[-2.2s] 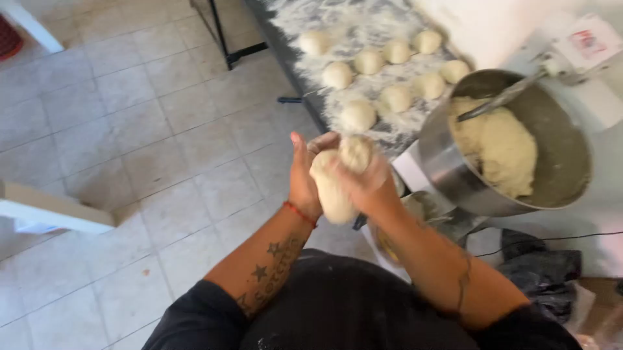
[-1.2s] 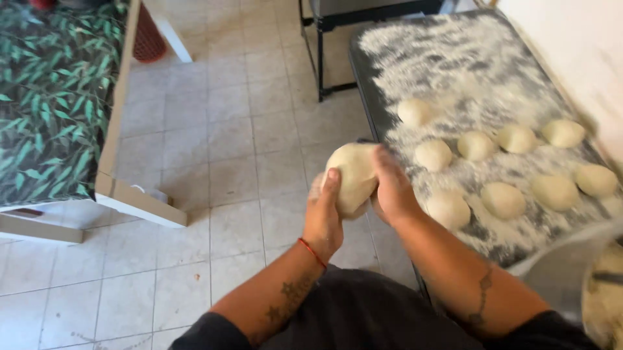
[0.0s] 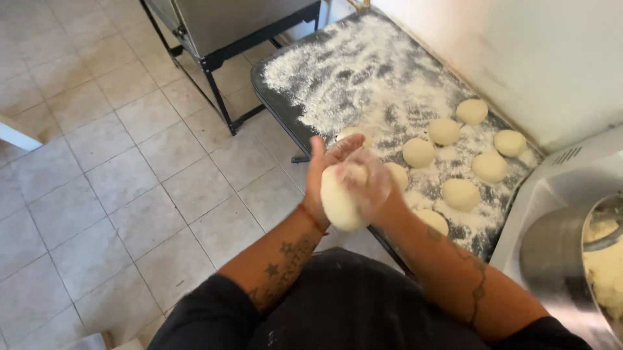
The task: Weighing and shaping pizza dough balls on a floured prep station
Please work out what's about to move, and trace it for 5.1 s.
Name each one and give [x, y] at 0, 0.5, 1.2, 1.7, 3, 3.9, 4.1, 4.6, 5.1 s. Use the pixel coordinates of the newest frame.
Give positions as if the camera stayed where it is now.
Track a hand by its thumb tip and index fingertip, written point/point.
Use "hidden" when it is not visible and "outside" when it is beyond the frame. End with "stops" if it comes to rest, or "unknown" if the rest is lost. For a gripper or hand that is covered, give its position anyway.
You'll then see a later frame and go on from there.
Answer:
round dough ball: [342, 195] [367, 180] [408, 169] [467, 165] [384, 113] stops
left hand: [311, 137]/[364, 141] [369, 135]/[373, 146] [421, 145]/[425, 146] [457, 146]/[469, 156] [408, 86]/[393, 93] [398, 113]/[388, 107] [401, 116]/[399, 102] [439, 203]/[437, 196] [563, 284]/[568, 274]
right hand: [351, 153]/[346, 156] [395, 156]/[375, 164] [488, 178]/[469, 149] [519, 156]/[504, 149] [452, 163]/[455, 164] [491, 307]/[495, 318] [542, 339]/[529, 346] outside outside

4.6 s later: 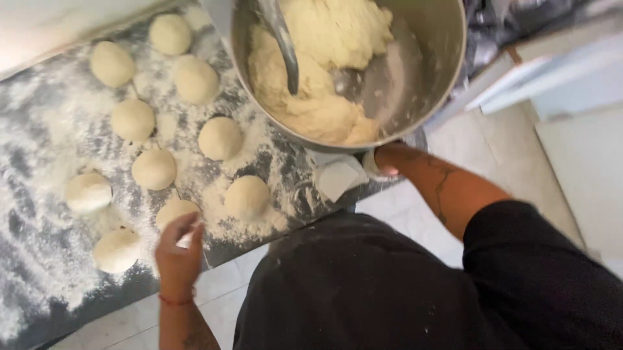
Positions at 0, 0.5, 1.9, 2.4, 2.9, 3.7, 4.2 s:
pale dough portion: hidden hidden [374, 60] hidden hidden outside outside
left hand: [202, 226]/[196, 217] [306, 188]/[300, 167] [365, 143]/[348, 140] [358, 148]/[351, 139] [350, 144]/[346, 135] [331, 156]/[327, 154] [384, 138]/[357, 137]
right hand: [403, 172]/[408, 168] [388, 168]/[387, 172] [376, 44]/[352, 47] unknown

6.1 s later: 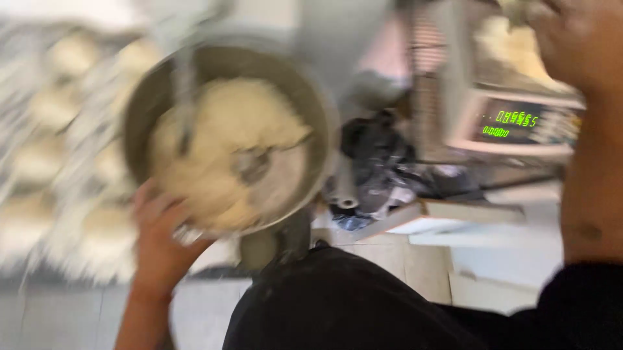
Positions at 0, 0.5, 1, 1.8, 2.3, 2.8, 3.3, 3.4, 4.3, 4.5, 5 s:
pale dough portion: [518, 51] [518, 51] [518, 51] [520, 41] [561, 38] [466, 73] [232, 269] [196, 296] outside outside outside
small dough scrap: [518, 10] [552, 35] hidden hidden hidden hidden hidden hidden hidden hidden hidden
left hand: [224, 235]/[198, 218] [225, 249]/[207, 226] [146, 246]/[159, 227] [323, 241]/[316, 239] [312, 268]/[310, 254] [425, 168]/[402, 141] [178, 348]/[198, 297] outside/[122, 339] outside outside outside
right hand: [508, 14]/[483, 29] [554, 36]/[574, 32] outside [521, 68]/[542, 28] [618, 39]/outside [565, 57]/[560, 30] [211, 338]/[192, 294] outside/[122, 335] outside outside outside

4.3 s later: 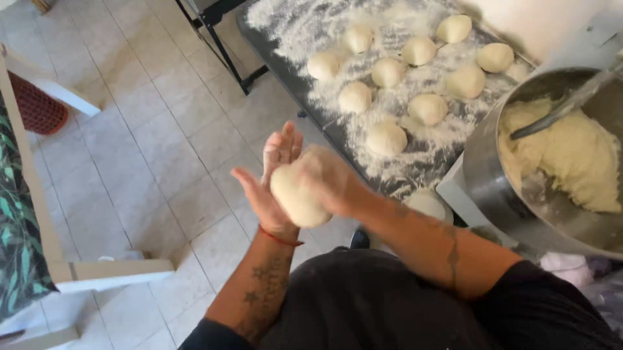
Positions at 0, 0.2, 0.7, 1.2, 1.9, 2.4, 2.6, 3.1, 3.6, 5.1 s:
pale dough portion: [300, 192] [309, 151] [308, 97] [282, 53] [277, 31] [267, 40] [264, 24] [275, 37] [312, 60] [350, 38]
left hand: [241, 173]/[286, 145] [274, 119]/[306, 113] [271, 72]/[291, 63] [272, 30]/[277, 38] outside/[280, 17] outside/[272, 7] outside/[261, 5] [266, 2]/[288, 5] outside [351, 9]/[360, 22]
right hand: [314, 158]/[302, 166] [302, 138]/[312, 119] [317, 44]/[299, 60] [296, 22]/[295, 25] outside outside/[271, 5] [256, 7]/[276, 2] [256, 7]/[273, 6] [324, 27]/[312, 36] [359, 13]/[366, 15]

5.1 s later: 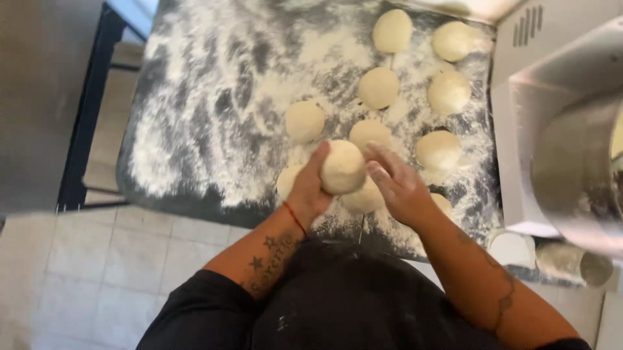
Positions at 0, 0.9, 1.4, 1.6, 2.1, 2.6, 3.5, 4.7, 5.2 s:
pale dough portion: [342, 167] [319, 72] [317, 67] stops
rough dough lump: hidden hidden hidden hidden hidden hidden [617, 141] hidden outside
left hand: [323, 139]/[339, 139] [335, 50]/[317, 50] [353, 169]/[350, 172] [374, 216]/[372, 213] [491, 307]/[489, 293] outside outside outside [607, 254]/[610, 245]
right hand: [372, 169]/[368, 152] [509, 341]/[504, 338] [572, 294]/[566, 292] [574, 259]/[572, 256] [529, 263]/[530, 259] [615, 269]/[607, 263] outside/[606, 140] unknown

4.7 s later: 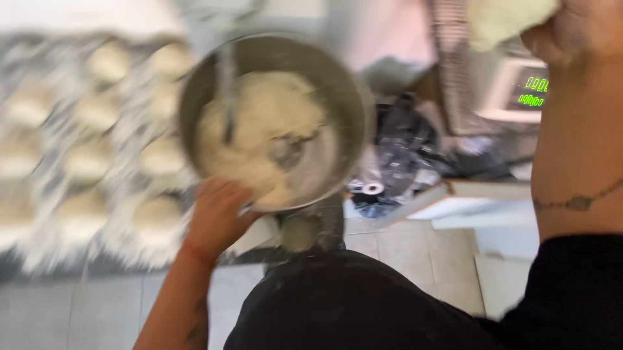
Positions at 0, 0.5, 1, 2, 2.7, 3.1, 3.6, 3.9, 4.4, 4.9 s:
rough dough lump: hidden outside [566, 15] stops
small torn dough piece: hidden hidden hidden hidden [310, 122] [304, 127] [344, 53] outside [598, 4] hidden
left hand: [262, 211]/[250, 203] [251, 218]/[241, 208] [211, 218]/[211, 205] [266, 204]/[257, 193] [271, 214]/[254, 211] [276, 213]/[255, 212] [273, 210]/[255, 201] [271, 218]/[249, 209] [258, 224]/[250, 217] [257, 219]/[251, 214]

